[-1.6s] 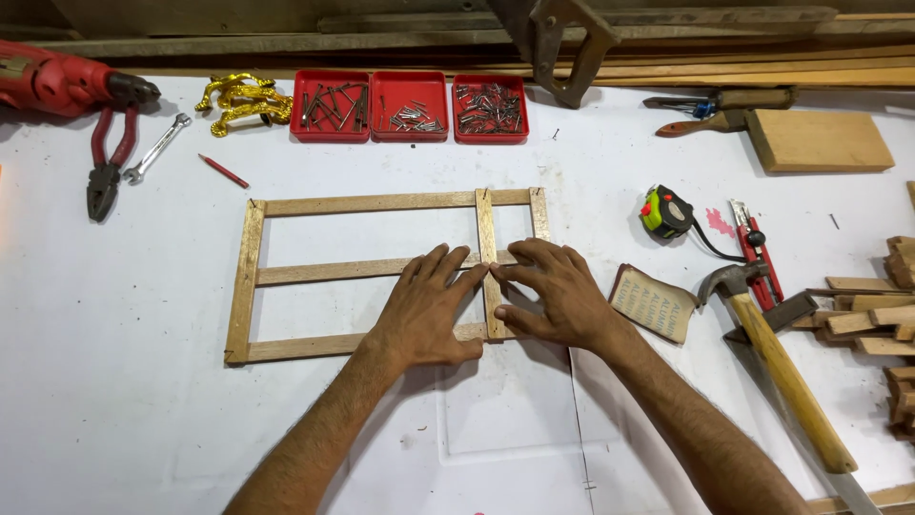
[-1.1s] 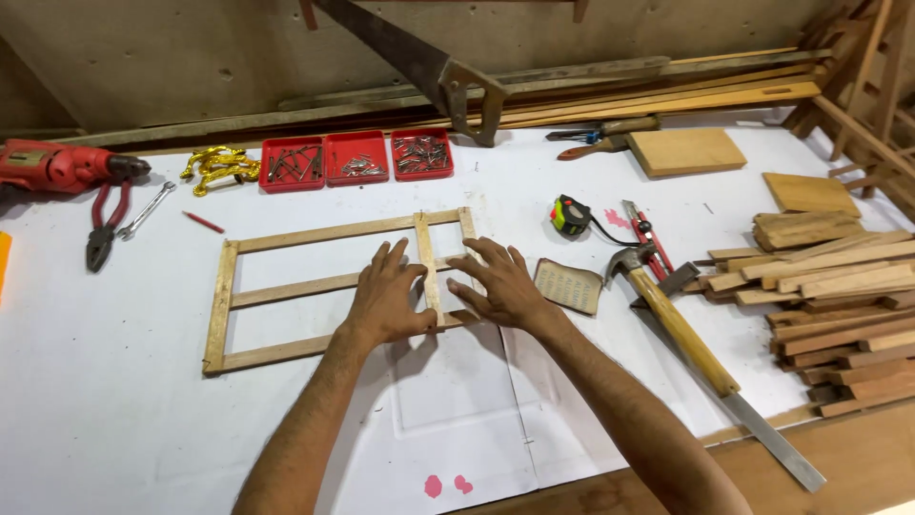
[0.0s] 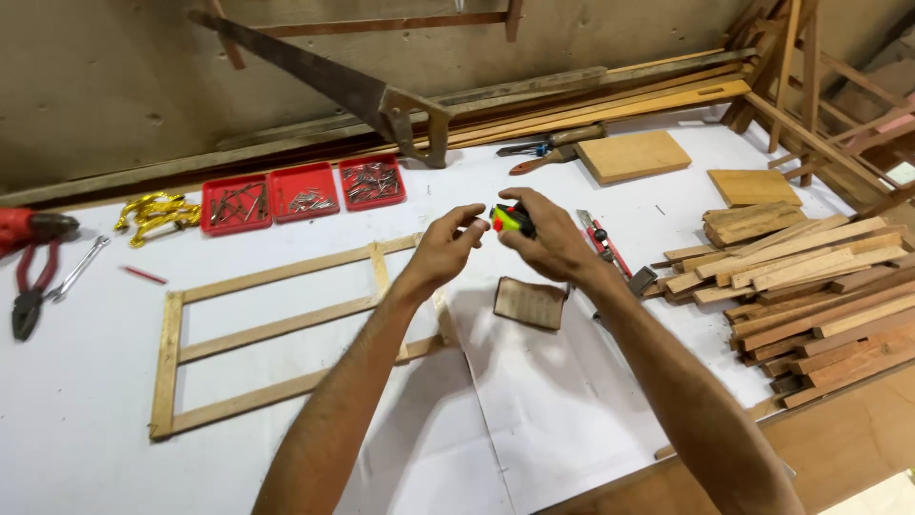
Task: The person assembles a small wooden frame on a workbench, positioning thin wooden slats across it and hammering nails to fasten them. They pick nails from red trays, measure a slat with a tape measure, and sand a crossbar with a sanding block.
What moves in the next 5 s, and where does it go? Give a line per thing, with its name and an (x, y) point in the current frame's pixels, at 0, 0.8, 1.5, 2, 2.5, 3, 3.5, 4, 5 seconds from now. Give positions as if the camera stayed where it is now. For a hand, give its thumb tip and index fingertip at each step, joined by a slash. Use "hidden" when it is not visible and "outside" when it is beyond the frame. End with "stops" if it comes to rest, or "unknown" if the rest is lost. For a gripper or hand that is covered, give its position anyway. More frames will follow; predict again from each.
black and green tape measure: (510, 220) (500, 320) (490, 317) (488, 318) (487, 321) (504, 304) (490, 280) (499, 281) (499, 281)
left hand: (483, 224)/(485, 209) (401, 340)/(393, 339) (410, 345)/(400, 345) (410, 347)/(400, 347) (406, 343)/(398, 342) (480, 320)/(475, 302) (362, 314)/(361, 295) (349, 321)/(353, 310) (350, 329)/(356, 310)
right hand: (498, 236)/(508, 190) (477, 341)/(477, 329) (473, 332)/(474, 324) (472, 334)/(474, 327) (472, 335)/(473, 331) (479, 322)/(494, 298) (474, 288)/(484, 267) (423, 318)/(424, 285) (424, 320)/(425, 289)

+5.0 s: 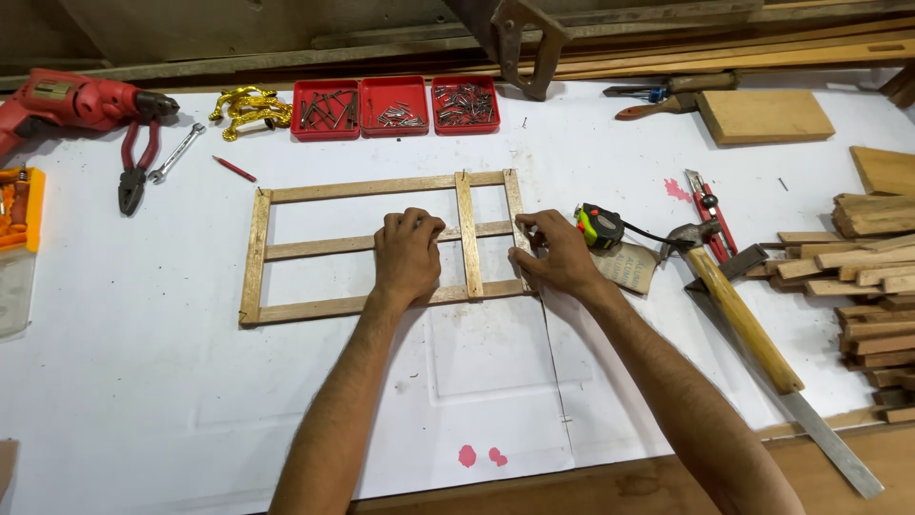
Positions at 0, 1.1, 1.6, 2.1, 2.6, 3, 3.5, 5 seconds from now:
black and green tape measure: (599, 226) (603, 210) (587, 243) (600, 268) (593, 271) (593, 275) (588, 270) (188, 273)
left hand: (433, 246)/(441, 229) (569, 215)/(588, 183) (557, 257)/(555, 240) (493, 280)/(489, 278) (490, 281)/(485, 281) (493, 280)/(487, 279) (498, 277)/(494, 273) (136, 297)/(117, 285)
right hand: (512, 251)/(518, 220) (587, 232)/(604, 190) (561, 260)/(571, 234) (583, 280)/(574, 266) (573, 281)/(567, 268) (574, 288)/(566, 269) (577, 290)/(580, 242) (185, 301)/(167, 237)

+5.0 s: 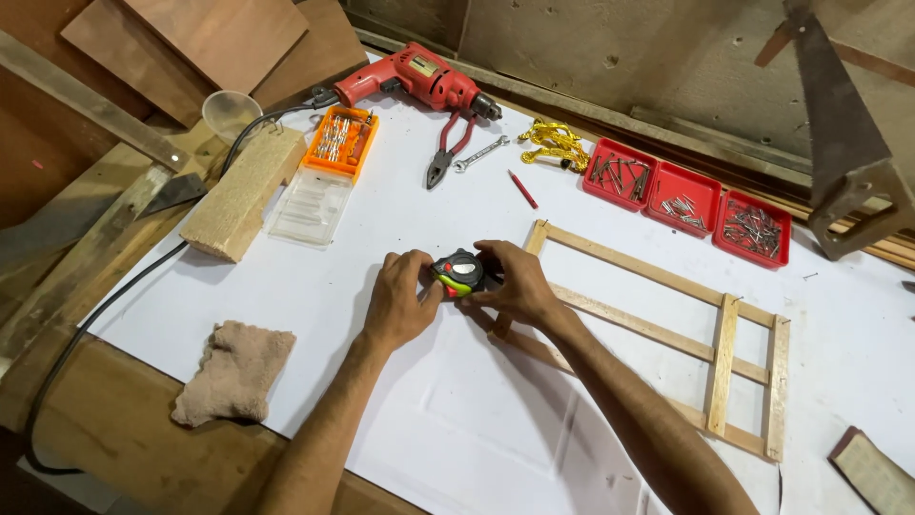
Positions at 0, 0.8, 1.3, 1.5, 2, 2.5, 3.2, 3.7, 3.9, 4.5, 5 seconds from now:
short wooden crossbar slat: (722, 365) (722, 365) (722, 365) (722, 365) (721, 364) (727, 368) (749, 362) stops
left hand: (436, 284)/(430, 268) (460, 283)/(449, 266) (703, 380)/(709, 354) (714, 430)/(738, 390) (720, 445)/(731, 397) (717, 446)/(726, 403) (748, 328)/(726, 326) (764, 277)/(747, 265) (752, 257)/(743, 250) (742, 247)/(747, 243) (800, 250)/(796, 245)
right hand: (466, 305)/(477, 244) (554, 319)/(563, 270) (767, 412)/(781, 374) (773, 452)/(782, 417) (742, 458)/(749, 405) (749, 459)/(751, 415) (896, 424)/(885, 396) (803, 317)/(795, 308) (793, 305)/(788, 300) (787, 284)/(776, 278) (787, 304)/(778, 296)

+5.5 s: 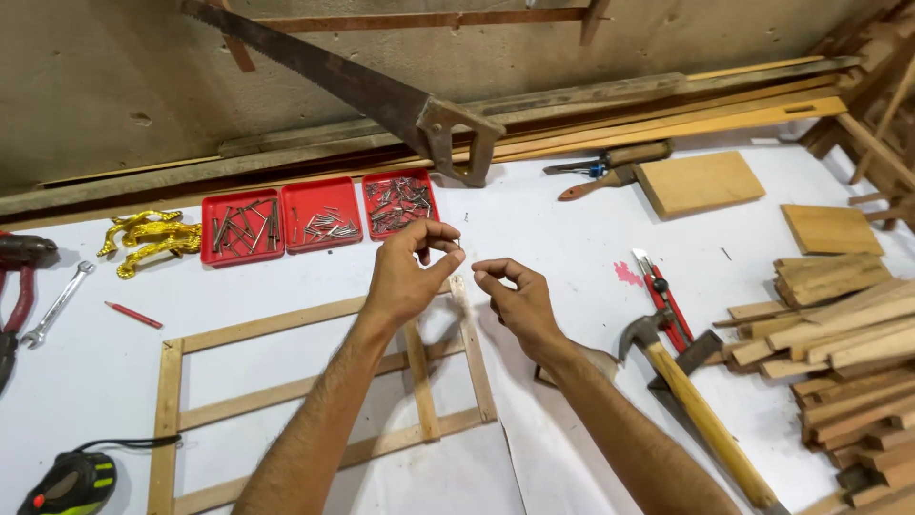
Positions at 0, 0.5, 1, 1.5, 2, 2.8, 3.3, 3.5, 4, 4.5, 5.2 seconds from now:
claw hammer with wooden handle: (693, 408) (693, 408) (667, 358) (658, 349) (675, 363) (554, 376) (541, 376) (537, 378) (536, 388) (527, 415) (522, 427)
small metal nail: (457, 248) (584, 412) (693, 352) (684, 336) (604, 451) (426, 434) (428, 424) stops
left hand: (461, 254)/(454, 238) (561, 371)/(556, 359) (658, 334)/(657, 315) (652, 321)/(653, 305) (578, 383)/(580, 371) (427, 402)/(423, 400) (431, 401)/(427, 399) stops
right hand: (480, 276)/(475, 272) (586, 376)/(578, 359) (664, 385)/(669, 351) (680, 378)/(676, 340) (680, 383)/(663, 373) (513, 410)/(509, 389) (491, 404)/(487, 378) (487, 410)/(483, 379) (486, 422)/(481, 388) (478, 454)/(478, 423) (479, 455)/(481, 434)

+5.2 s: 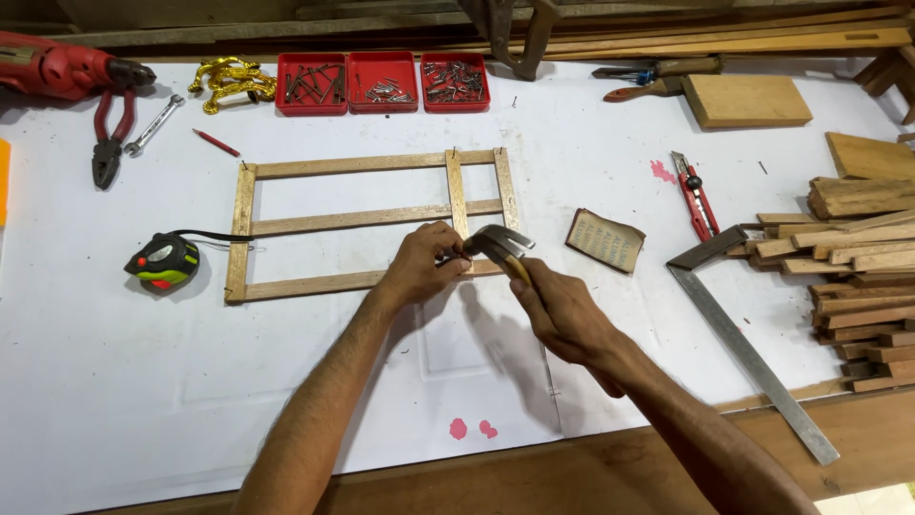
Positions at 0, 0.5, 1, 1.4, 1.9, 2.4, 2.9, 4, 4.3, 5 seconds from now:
claw hammer with wooden handle: (546, 303) (547, 310) (557, 294) (541, 301) (537, 305) (546, 307) (555, 289) (642, 314) (691, 270) (661, 211)
left hand: (469, 265)/(461, 263) (471, 266)/(466, 262) (467, 279)/(465, 243) (463, 276)/(460, 252) (463, 276)/(458, 252) (463, 279)/(460, 254) (468, 280)/(464, 254) (513, 256)/(500, 218) (642, 236)/(649, 191) (626, 175)/(633, 140)
right hand: (517, 280)/(517, 274) (524, 282)/(524, 277) (524, 264)/(521, 253) (509, 278)/(506, 269) (505, 279)/(503, 272) (525, 284)/(522, 281) (538, 271)/(524, 248) (610, 280)/(600, 264) (662, 257)/(669, 235) (639, 188)/(654, 184)

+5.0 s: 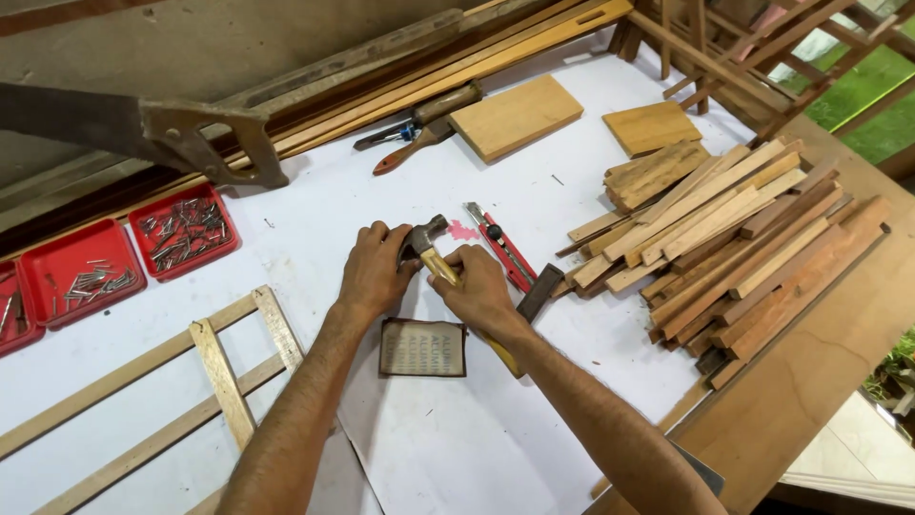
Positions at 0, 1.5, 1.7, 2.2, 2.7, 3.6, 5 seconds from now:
claw hammer with wooden handle: (463, 293) (426, 333) stops
wooden slat frame: (136, 443) (128, 466) (144, 463) (175, 453) (163, 446) (191, 446) (142, 475)
short wooden crossbar slat: (226, 389) (229, 406) (246, 402) (274, 400) (246, 400) (272, 398) (261, 388)
worn sanding block: (423, 348) (423, 348) (423, 348) (423, 348) (423, 348) (423, 348) (402, 349)
left hand: (418, 266)/(408, 228) (147, 470)/(136, 451) (160, 464)/(153, 446) (171, 472)/(165, 446) outside outside (379, 406)/(373, 357)
right hand: (430, 282)/(446, 268) (260, 403)/(235, 387) (273, 397)/(253, 389) (295, 394)/(279, 387) (128, 503)/(112, 478) (145, 487)/(129, 473) (408, 392)/(403, 351)

